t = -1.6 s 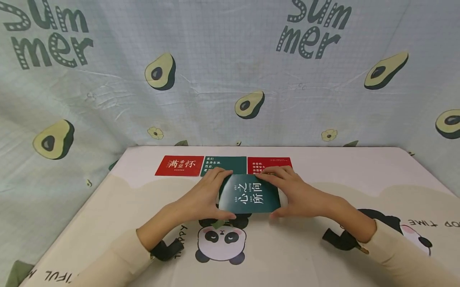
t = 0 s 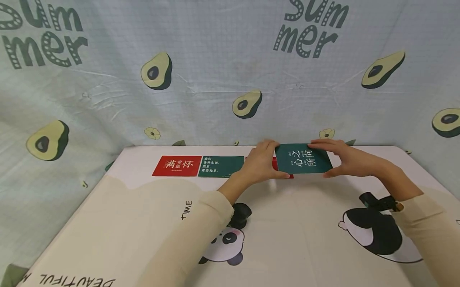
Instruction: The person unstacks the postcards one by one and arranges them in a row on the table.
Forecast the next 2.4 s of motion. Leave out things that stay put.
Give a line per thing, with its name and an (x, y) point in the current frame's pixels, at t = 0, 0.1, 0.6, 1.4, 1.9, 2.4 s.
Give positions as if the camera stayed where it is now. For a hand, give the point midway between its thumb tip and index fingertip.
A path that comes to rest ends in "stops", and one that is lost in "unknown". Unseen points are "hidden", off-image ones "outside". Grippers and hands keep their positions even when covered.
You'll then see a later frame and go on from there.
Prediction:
dark green postcard with large white characters: (303, 159) (306, 159) (315, 163) (317, 169) stops
left hand: (281, 160) (284, 161) (293, 165) (298, 168) stops
right hand: (312, 162) (315, 164) (323, 166) (324, 171) stops

